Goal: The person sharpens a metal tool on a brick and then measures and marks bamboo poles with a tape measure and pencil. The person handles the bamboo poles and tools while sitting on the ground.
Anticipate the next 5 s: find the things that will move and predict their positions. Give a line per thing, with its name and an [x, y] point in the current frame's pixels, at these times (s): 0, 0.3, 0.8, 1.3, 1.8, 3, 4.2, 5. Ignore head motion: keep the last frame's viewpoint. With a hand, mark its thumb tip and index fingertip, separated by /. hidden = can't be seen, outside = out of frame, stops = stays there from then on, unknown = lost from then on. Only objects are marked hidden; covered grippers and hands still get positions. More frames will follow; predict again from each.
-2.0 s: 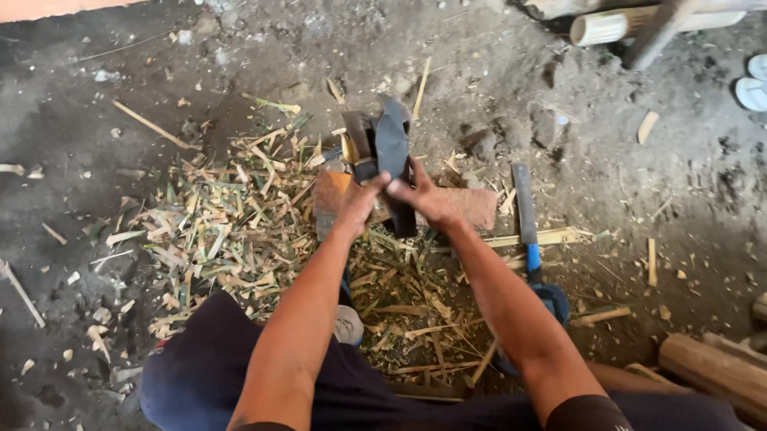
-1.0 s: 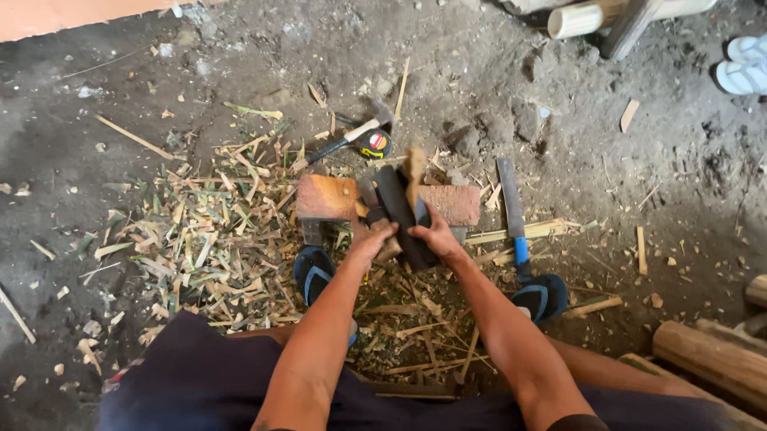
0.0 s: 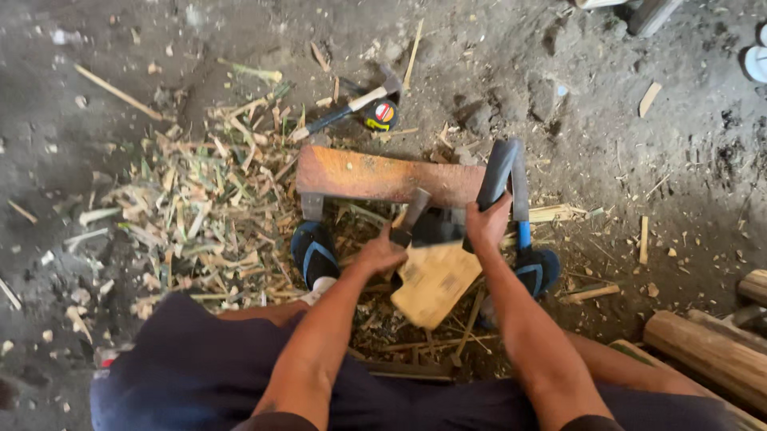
dark sandpaper-wrapped bamboo tube: [493, 192] [474, 194] [486, 194] [493, 193] [468, 210] [395, 204] [408, 187] [392, 158]
metal gouge chisel: [406, 224] [399, 229] [409, 238] [423, 238] [406, 230] [384, 235] [389, 222] [383, 227]
left hand: [406, 257]/[381, 220] [398, 263]/[378, 224] [394, 268]/[388, 226] [417, 265]/[421, 227] [415, 226]/[400, 215] [391, 217]/[393, 220] [390, 210]/[391, 224] [393, 215]/[387, 232]
right hand: [473, 205]/[503, 192] [464, 200]/[472, 191] [476, 198]/[482, 191] [481, 200]/[486, 191] [467, 212]/[453, 211] [386, 211]/[404, 180] [400, 180]/[413, 154] [385, 156]/[397, 128]

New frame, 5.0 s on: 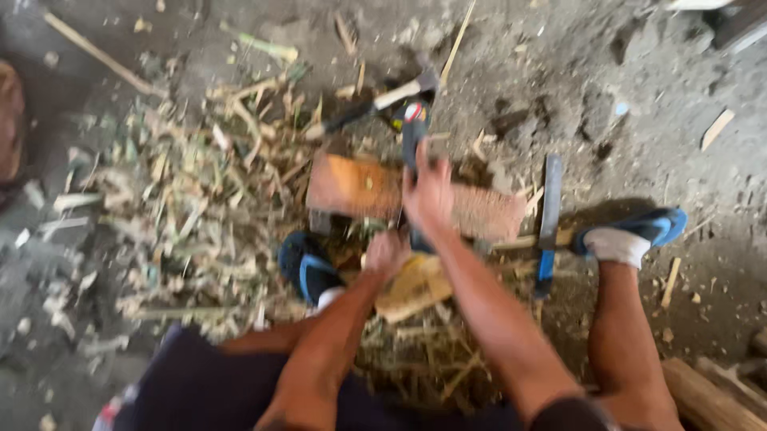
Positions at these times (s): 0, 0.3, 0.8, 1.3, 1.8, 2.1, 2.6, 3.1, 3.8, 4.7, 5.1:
dark sandpaper-wrapped bamboo tube: [416, 182] [418, 235] [426, 251] [422, 238] [431, 241] [427, 173] [426, 170] [424, 176] [432, 210] [418, 170] [416, 230]
metal gouge chisel: [393, 245] [395, 248] [401, 246] [399, 246] [403, 242] [404, 237] [402, 242] [403, 240] [401, 247] [396, 254] [395, 265]
right hand: [408, 179]/[426, 147] [410, 229]/[428, 195] [413, 237]/[433, 209] [418, 229]/[437, 199] [423, 230]/[444, 201] [421, 167]/[440, 137] [416, 165]/[435, 134] [417, 170]/[436, 140] [424, 202]/[448, 175] [411, 167]/[431, 138] [409, 229]/[430, 200]

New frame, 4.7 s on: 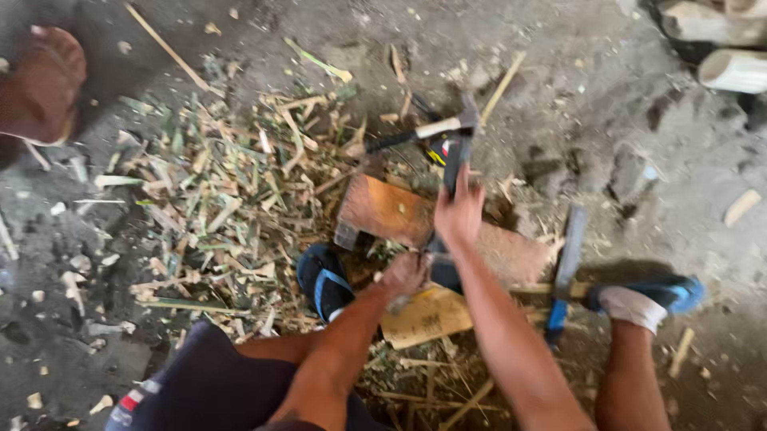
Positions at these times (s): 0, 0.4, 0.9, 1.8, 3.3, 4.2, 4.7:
dark sandpaper-wrapped bamboo tube: [451, 192] [439, 250] [438, 252] [452, 239] [460, 227] [457, 194] [449, 207]
left hand: [431, 260]/[421, 275] [431, 255]/[424, 261] [430, 254]/[430, 253] [431, 255]/[425, 269] [439, 266]/[431, 262] [437, 271]/[427, 270] [444, 269]/[436, 266]
right hand: [444, 187]/[468, 163] [433, 248]/[458, 223] [434, 250]/[459, 225] [449, 231]/[475, 207] [456, 219]/[490, 197] [450, 189]/[478, 168] [441, 198]/[472, 173]

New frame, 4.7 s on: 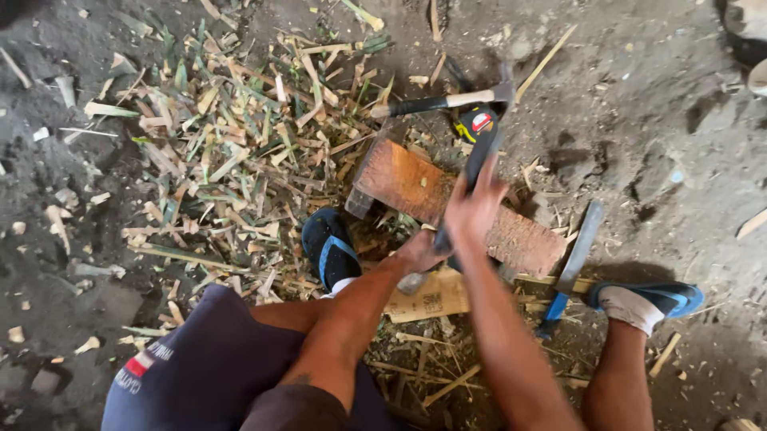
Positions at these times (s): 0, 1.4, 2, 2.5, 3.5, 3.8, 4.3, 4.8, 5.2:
dark sandpaper-wrapped bamboo tube: [469, 188] [453, 252] [449, 230] [466, 186] [458, 173] [446, 260] [453, 251] [461, 223] [460, 173]
metal gouge chisel: [427, 257] [419, 239] [419, 240] [420, 242] [415, 246] [417, 239] [419, 238] [417, 242] [415, 245]
left hand: [450, 251]/[441, 247] [430, 241]/[427, 240] [434, 239]/[426, 238] [434, 242]/[428, 244] [433, 244]/[417, 252] [432, 239]/[427, 238] [431, 239]/[425, 238] [429, 241]/[425, 242] [432, 242]/[422, 248]
right hand: [462, 177]/[498, 154] [458, 242]/[470, 221] [448, 218]/[478, 195] [462, 174]/[488, 150] [455, 161]/[480, 137] [439, 247]/[465, 221] [448, 240]/[475, 218] [457, 210]/[484, 193] [457, 158]/[484, 134]

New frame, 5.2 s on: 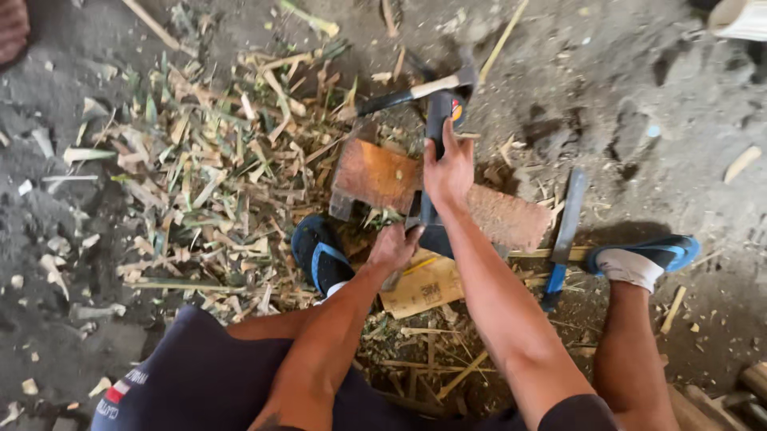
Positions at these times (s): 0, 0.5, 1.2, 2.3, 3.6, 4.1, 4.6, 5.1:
dark sandpaper-wrapped bamboo tube: [436, 158] [440, 165] [445, 212] [447, 183] [431, 244] [434, 244] [437, 240] [447, 188]
left hand: [420, 231]/[412, 238] [416, 232]/[411, 226] [422, 229]/[419, 226] [416, 231]/[404, 221] [419, 237]/[409, 231] [418, 238]/[408, 233] [418, 243]/[409, 251] [416, 244]/[407, 246]
right hand: [431, 144]/[453, 117] [432, 161]/[452, 138] [442, 198]/[466, 176] [440, 167]/[465, 144] [423, 232]/[446, 208] [429, 234]/[453, 211] [433, 229]/[457, 206] [440, 176]/[466, 154]

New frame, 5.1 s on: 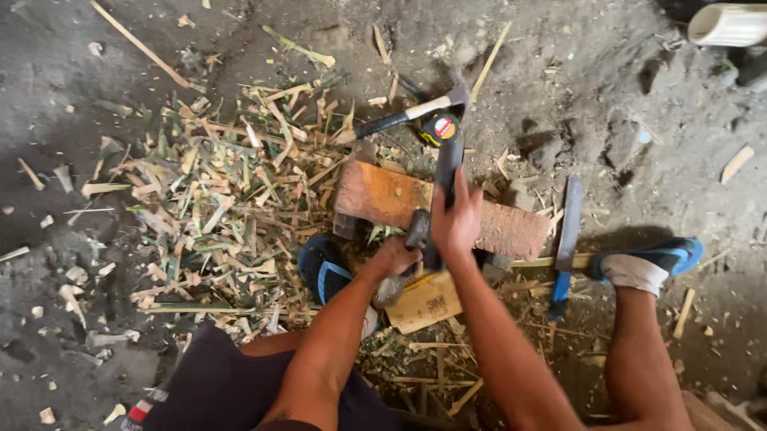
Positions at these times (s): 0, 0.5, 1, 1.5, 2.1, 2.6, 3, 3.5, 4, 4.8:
dark sandpaper-wrapped bamboo tube: [445, 200] [436, 181] [433, 174] [431, 186] [438, 167] [442, 172] [433, 236] [433, 244] [498, 209] [613, 302]
metal gouge chisel: [406, 253] [403, 254] [405, 255] [410, 266] [410, 251] [413, 254] [409, 254] [408, 251] [425, 246] [541, 400]
left hand: [420, 257]/[411, 259] [419, 258]/[417, 257] [421, 259]/[403, 268] [426, 266]/[407, 268] [424, 251]/[413, 265] [423, 256]/[411, 259] [424, 248]/[415, 246] [421, 249]/[413, 252] [440, 238]/[433, 235] [570, 382]/[559, 359]
right hand: [437, 189]/[461, 166] [428, 165]/[450, 143] [431, 158]/[454, 141] [425, 169]/[446, 147] [435, 147]/[456, 125] [437, 167]/[458, 147] [427, 224]/[450, 201] [427, 231]/[450, 210] [515, 198]/[514, 184] [599, 316]/[663, 294]

